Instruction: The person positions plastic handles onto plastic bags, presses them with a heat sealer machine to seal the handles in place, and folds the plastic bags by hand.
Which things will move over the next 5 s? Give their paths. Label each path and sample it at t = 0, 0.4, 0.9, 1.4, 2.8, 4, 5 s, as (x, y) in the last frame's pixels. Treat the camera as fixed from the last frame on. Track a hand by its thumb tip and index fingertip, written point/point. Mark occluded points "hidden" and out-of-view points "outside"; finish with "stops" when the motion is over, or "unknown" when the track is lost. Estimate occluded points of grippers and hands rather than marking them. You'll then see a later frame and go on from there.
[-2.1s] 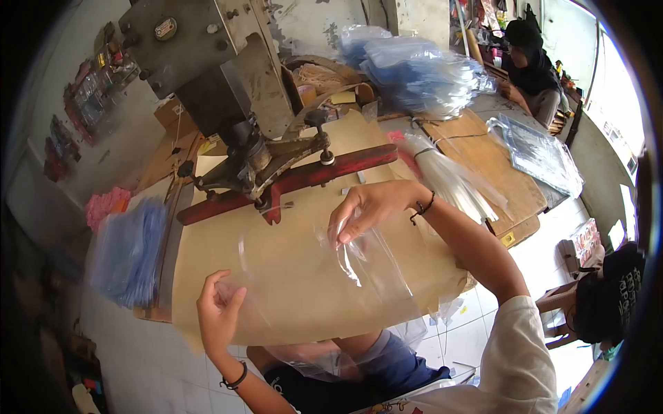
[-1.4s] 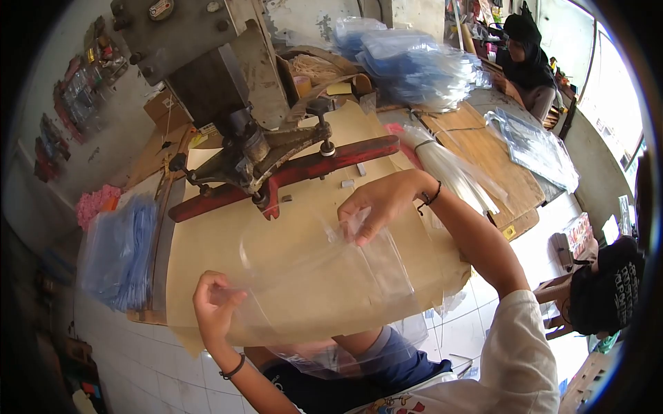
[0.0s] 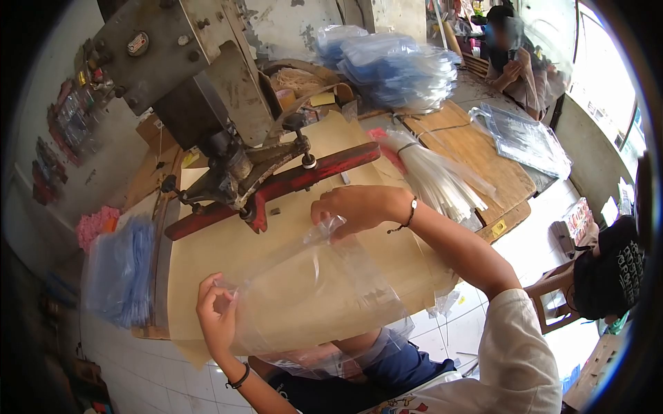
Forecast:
clear plastic bag: (311, 298) (308, 298) (309, 301) (313, 303) (292, 292) (273, 358) (224, 321)
left hand: (235, 296)/(226, 301) (230, 293)/(222, 295) (226, 288)/(223, 289) (230, 289)/(225, 272) (229, 289)/(226, 272) (200, 350)/(186, 334) (252, 407)/outside
right hand: (334, 241)/(322, 221) (333, 241)/(321, 223) (327, 242)/(326, 227) (337, 237)/(333, 230) (358, 297)/(360, 256) (325, 302)/(323, 261) (324, 297)/(310, 297)

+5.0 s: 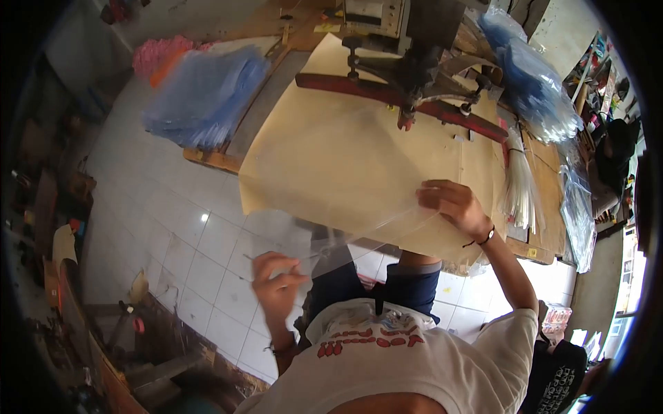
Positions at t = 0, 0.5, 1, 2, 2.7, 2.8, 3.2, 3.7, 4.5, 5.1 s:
clear plastic bag: (337, 181) (337, 175) (341, 184) (335, 156) (383, 129) (386, 127) (392, 121) (417, 125) (422, 118) (420, 116)
left hand: (300, 272)/(302, 282) (322, 251)/(352, 242) (350, 265)/(352, 246) (325, 215)/(325, 188) (338, 140)/(341, 125) (342, 133)/(346, 119) (352, 111)/(358, 105) (368, 128)/(364, 98) (364, 114)/(371, 98) (372, 108)/(377, 96)
right hand: (431, 209)/(424, 202) (444, 197)/(428, 187) (415, 178)/(422, 164) (413, 148)/(411, 132) (443, 136)/(443, 126) (446, 137)/(448, 128) (452, 138)/(457, 128) (443, 135)/(464, 127) (467, 149)/(463, 135) (465, 141)/(460, 125)

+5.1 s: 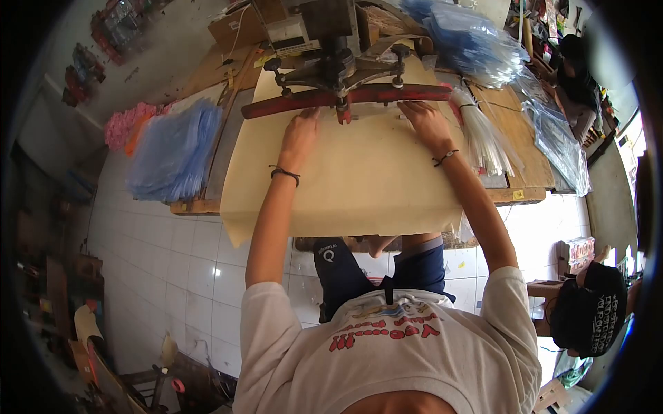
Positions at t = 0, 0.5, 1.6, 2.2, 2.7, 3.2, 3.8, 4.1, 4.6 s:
left hand: (316, 119)/(318, 107) (324, 115)/(323, 110) (328, 118)/(323, 113) (334, 117)/(331, 114) (331, 120)/(328, 105) (331, 125)/(329, 108) (324, 127)/(325, 114) (327, 127)/(327, 116) (330, 125)/(331, 112)
right hand: (410, 116)/(401, 103) (404, 117)/(400, 107) (412, 116)/(400, 102) (392, 141)/(382, 130) (358, 134)/(366, 113) (366, 137)/(377, 113) (366, 140)/(370, 119) (375, 143)/(371, 128) (406, 125)/(398, 110)

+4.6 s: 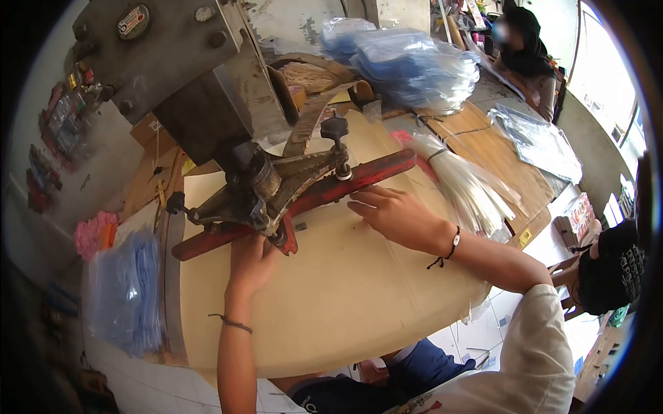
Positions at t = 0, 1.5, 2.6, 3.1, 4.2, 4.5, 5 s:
clear plastic bag: (316, 210) (321, 212) (324, 212) (332, 214) (285, 232) (328, 215) (325, 214)
left hand: (275, 243)/(273, 225) (277, 251)/(271, 233) (284, 254)/(253, 226) (269, 255)/(258, 260) (286, 250)/(254, 234) (285, 251)/(257, 233) (283, 264)/(255, 240)
right hand: (370, 219)/(354, 203) (359, 228)/(359, 196) (361, 230)/(360, 196) (364, 233)/(367, 197) (368, 235)/(362, 198) (367, 236)/(363, 198) (366, 241)/(367, 203)

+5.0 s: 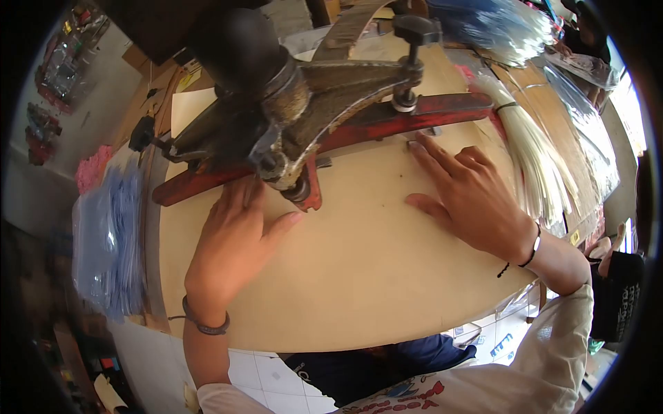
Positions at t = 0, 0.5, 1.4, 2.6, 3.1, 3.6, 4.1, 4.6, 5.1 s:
clear plastic bag: (352, 148) (350, 147) (337, 154) (266, 175) stops
left hand: (292, 218)/(254, 177) (283, 227)/(252, 176) (413, 328)/(451, 282) (418, 329)/(450, 301) (414, 330)/(451, 299) (416, 330)/(450, 300) (418, 328)/(453, 297) stops
right hand: (415, 200)/(423, 146) (426, 197)/(438, 147) (436, 193)/(428, 140) (571, 182)/(572, 175) (576, 187)/(578, 181) stops

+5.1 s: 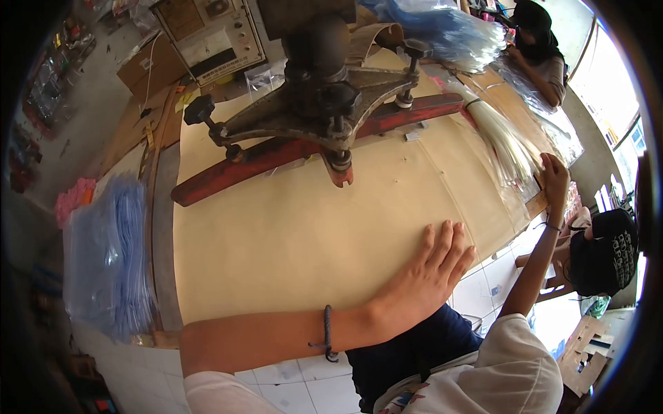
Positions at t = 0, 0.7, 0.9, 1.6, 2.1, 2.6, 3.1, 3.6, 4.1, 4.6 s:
clear plastic handle strip: (526, 143) (550, 150) (567, 159) (394, 297) (384, 251) (417, 251) (386, 214) (362, 217) (362, 216) (355, 210)
left hand: (443, 276)/(468, 242) (442, 286)/(469, 246) (454, 291)/(477, 234) (454, 223)/(445, 255) (422, 209)/(419, 238) (440, 237)/(455, 213) (366, 246)/(369, 232) (296, 223)/(304, 213) (305, 198)/(318, 180) (304, 191)/(311, 178)
right hand: (544, 157)/(543, 156) (577, 158)/(575, 149) (596, 159)/(592, 147) (433, 222)/(430, 226) (448, 206)/(436, 211) (450, 181)/(449, 177) (422, 186)/(417, 181) (413, 188)/(408, 181) (413, 189)/(402, 182) (409, 190)/(404, 184)

